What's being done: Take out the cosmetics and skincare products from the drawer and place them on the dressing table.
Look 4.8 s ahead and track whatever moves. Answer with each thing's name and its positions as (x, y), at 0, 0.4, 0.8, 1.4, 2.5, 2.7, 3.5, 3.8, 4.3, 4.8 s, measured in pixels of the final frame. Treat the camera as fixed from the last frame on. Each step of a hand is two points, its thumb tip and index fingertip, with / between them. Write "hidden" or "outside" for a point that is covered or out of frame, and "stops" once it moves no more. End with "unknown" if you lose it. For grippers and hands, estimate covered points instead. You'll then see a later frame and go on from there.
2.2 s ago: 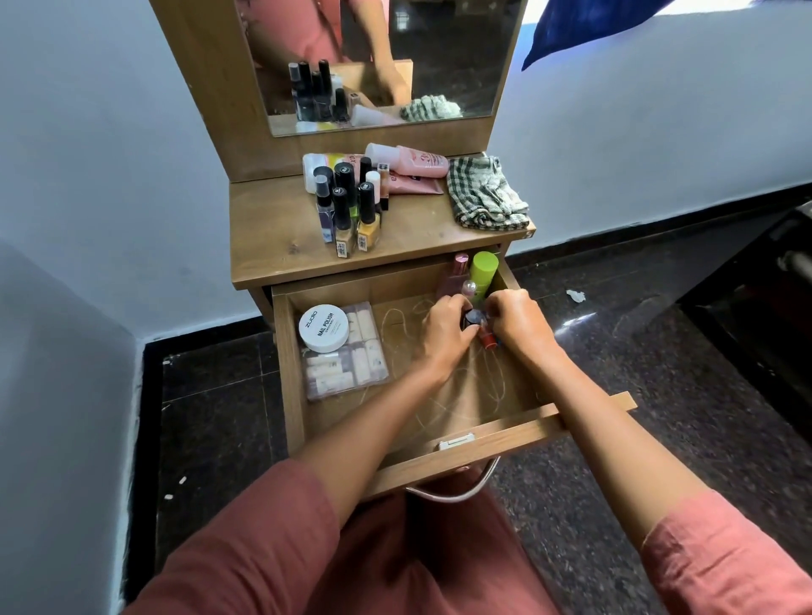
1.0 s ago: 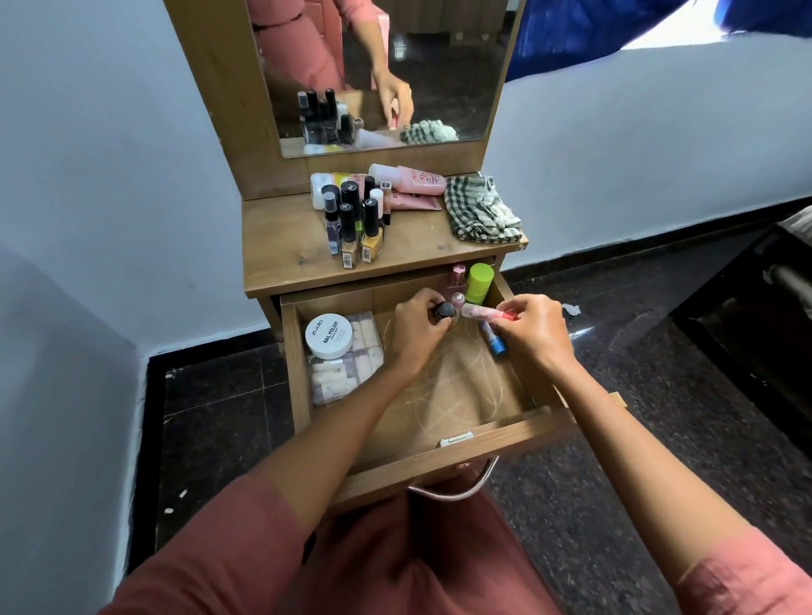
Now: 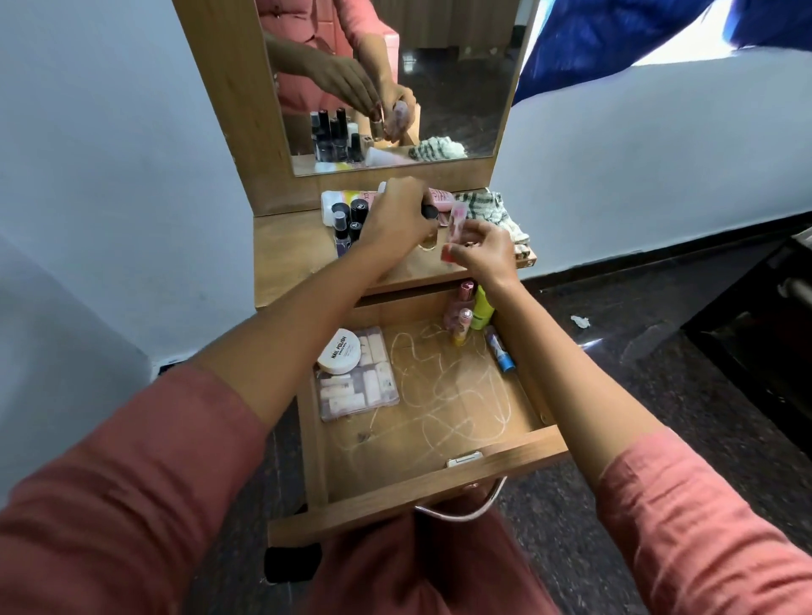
dark nail polish bottle with black cap: (429, 228) (416, 226) (409, 224) hidden (413, 213) stops
pink lip balm with red base: (453, 232) (431, 218) stops
lip balm with yellow base: (462, 327) (462, 327) (462, 327) (462, 327) hidden hidden (451, 268) (431, 238) (421, 233) (411, 228)
lip balm with blue base: (500, 351) (500, 351) (500, 351) (500, 351) hidden hidden (478, 266) (451, 231) (425, 227) (421, 226)
left hand: (427, 218)/(428, 211) (424, 202)/(418, 189) (412, 201)/(402, 188) (418, 206)/(422, 196) (466, 321)/(468, 313) (464, 322)/(467, 316) (456, 245)/(454, 233) (428, 204)/(431, 203) (399, 194)/(406, 196) (392, 197)/(399, 196)
right hand: (443, 252)/(453, 230) (436, 212)/(432, 226) (425, 209)/(426, 227) (460, 246)/(454, 231) (495, 335)/(491, 333) (495, 341)/(489, 340) (473, 270)/(480, 261) (447, 232)/(455, 221) (423, 234)/(428, 226) (427, 243)/(431, 229)

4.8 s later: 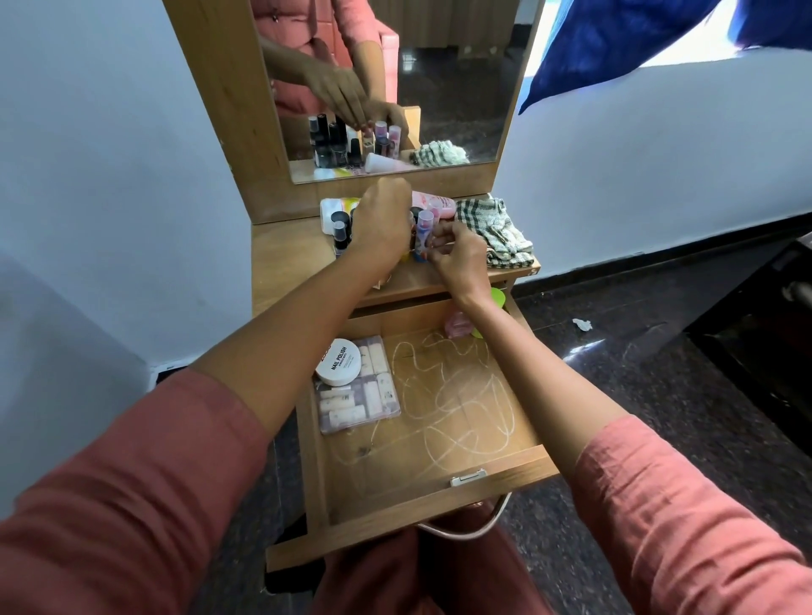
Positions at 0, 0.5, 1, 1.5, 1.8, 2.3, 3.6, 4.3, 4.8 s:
pink perfume bottle: (458, 323) (458, 323) (466, 315) (463, 314) (454, 320) (436, 271) (421, 241) (416, 246) (416, 246)
lime green bottle: (490, 311) (490, 311) (488, 313) (487, 310) (480, 318) (470, 272) (450, 242) stops
left hand: (393, 206)/(400, 204) (441, 270)/(446, 262) (446, 321)/(452, 296) (462, 324)/(459, 316) (461, 331)/(456, 318) (454, 260)/(435, 254) (405, 242)/(409, 227) (372, 387)/(378, 373) (368, 393)/(375, 375)
right hand: (428, 251)/(432, 237) (479, 278)/(477, 271) (494, 315)/(503, 291) (494, 319)/(494, 301) (482, 323)/(483, 299) (459, 271)/(482, 232) (458, 256)/(480, 208) (415, 391)/(418, 381) (382, 415)/(387, 374)

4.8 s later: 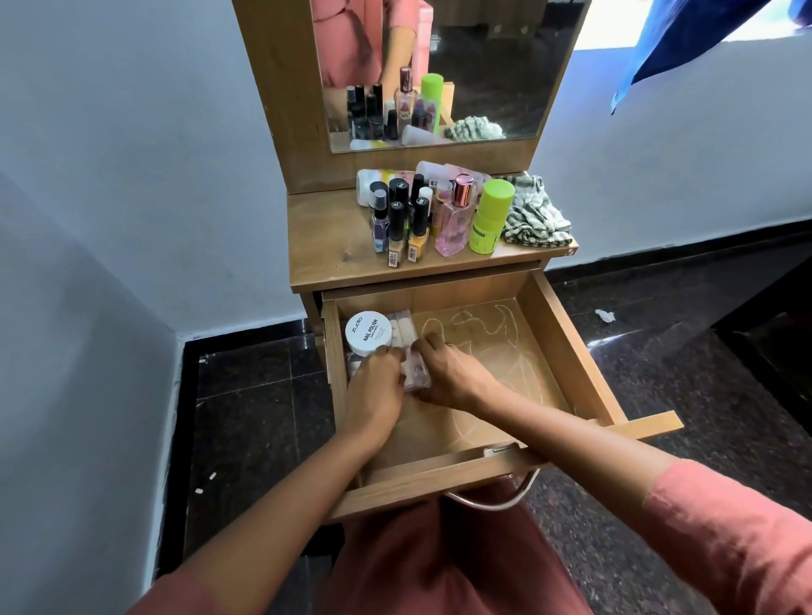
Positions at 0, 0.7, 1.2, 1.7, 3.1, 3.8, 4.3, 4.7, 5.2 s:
clear plastic box: (393, 351) (396, 355) (404, 369) (409, 368) (389, 340) (322, 273) (324, 240) stops
round white jar: (368, 332) (381, 335) (390, 337) (392, 343) (373, 310) (301, 245) (303, 216) stops
left hand: (399, 365)/(405, 348) (395, 314)/(366, 305) (399, 326)/(373, 313) (402, 344)/(367, 323) (374, 315)/(339, 299) (298, 247)/(287, 249) (296, 216)/(287, 215) (294, 217)/(287, 216) (304, 234)/(298, 213)
right hand: (410, 388)/(416, 349) (413, 389)/(415, 348) (429, 401)/(431, 363) (424, 380)/(432, 354) (413, 335)/(429, 314) (336, 305)/(340, 259) (339, 266)/(328, 248) (344, 273)/(328, 247) (385, 282)/(373, 277)

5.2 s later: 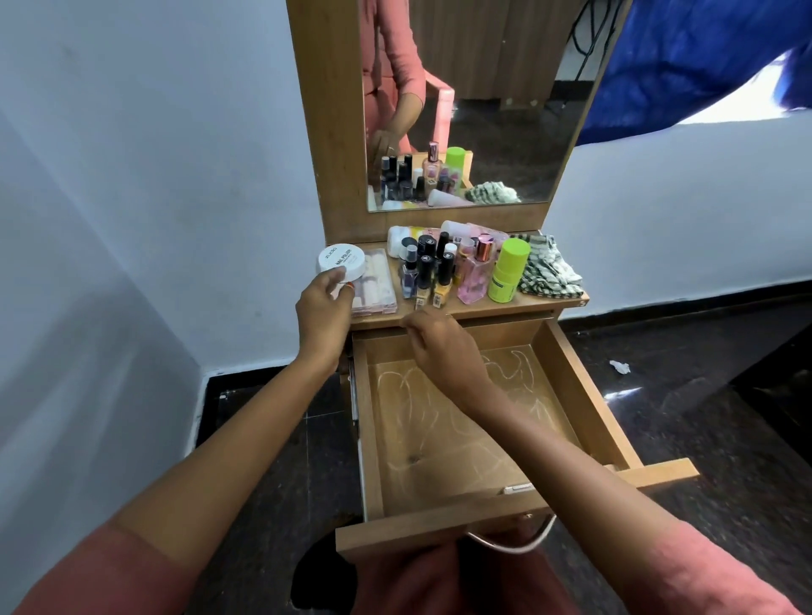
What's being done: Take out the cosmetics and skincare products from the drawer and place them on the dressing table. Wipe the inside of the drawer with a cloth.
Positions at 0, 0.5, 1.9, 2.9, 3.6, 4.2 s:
checkered cloth: (548, 266) (548, 266) (558, 268) (469, 406) (438, 400) (460, 376)
left hand: (345, 282)/(340, 263) (510, 309)/(520, 297) (581, 285)/(568, 290) (471, 408)/(482, 411) (380, 379)/(358, 339) (376, 387)/(358, 356)
right hand: (414, 326)/(404, 321) (547, 303)/(539, 297) (568, 281)/(571, 286) (459, 383)/(459, 389) (413, 420)/(433, 371) (435, 393)/(444, 356)

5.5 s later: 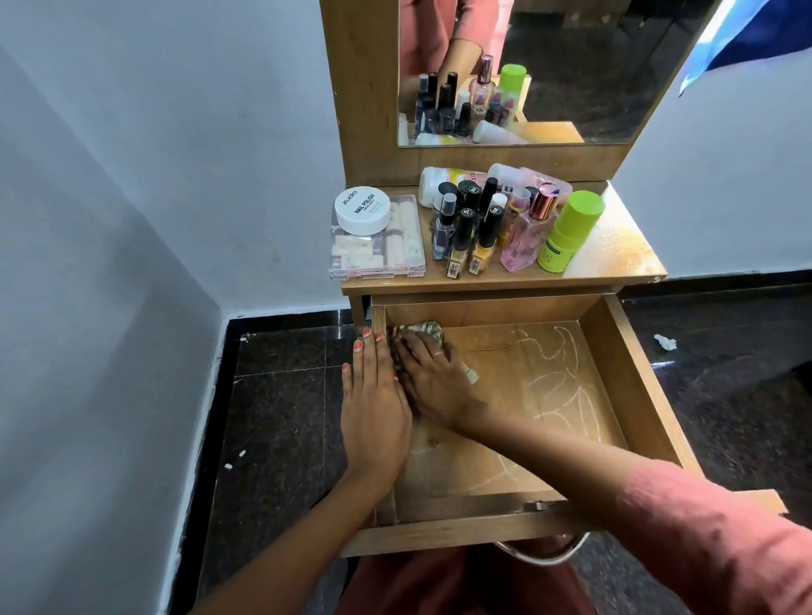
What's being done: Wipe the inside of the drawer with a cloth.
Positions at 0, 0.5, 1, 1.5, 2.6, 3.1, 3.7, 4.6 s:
checkered cloth: (422, 347) (445, 348) (563, 343) (517, 343) (579, 425) (454, 424) (522, 352) (420, 367)
right hand: (400, 377)/(402, 347) (430, 385)/(436, 346) (537, 357)/(545, 322) (500, 362)/(501, 323) (592, 454)/(615, 451) (458, 430)/(442, 394) (507, 357)/(514, 327) (414, 387)/(400, 367)

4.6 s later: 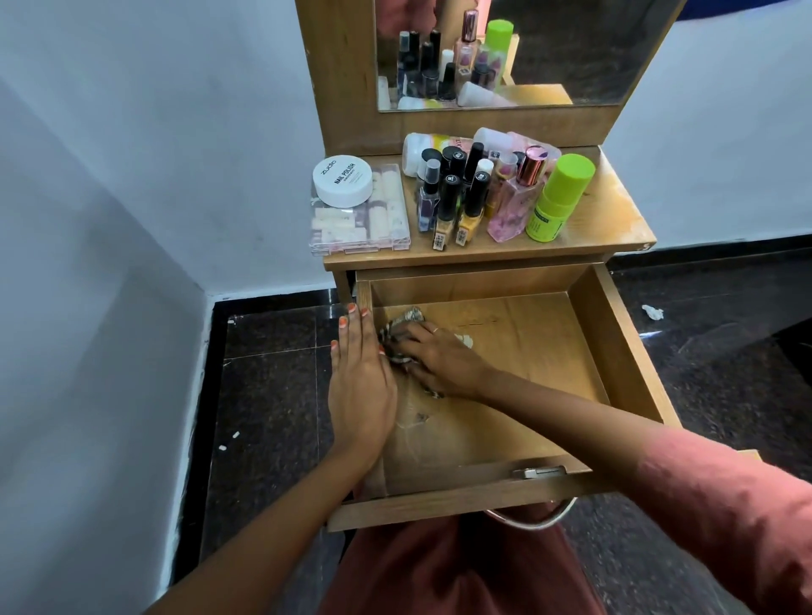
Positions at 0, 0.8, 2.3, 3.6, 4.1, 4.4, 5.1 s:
checkered cloth: (409, 342) (445, 424) (509, 327) (558, 353) (572, 389) (553, 395) (458, 405)
right hand: (404, 363)/(388, 343) (463, 448)/(438, 459) (499, 357)/(490, 319) (569, 347)/(562, 319) (565, 415)/(566, 360) (566, 410)/(550, 372) (484, 416)/(460, 383)

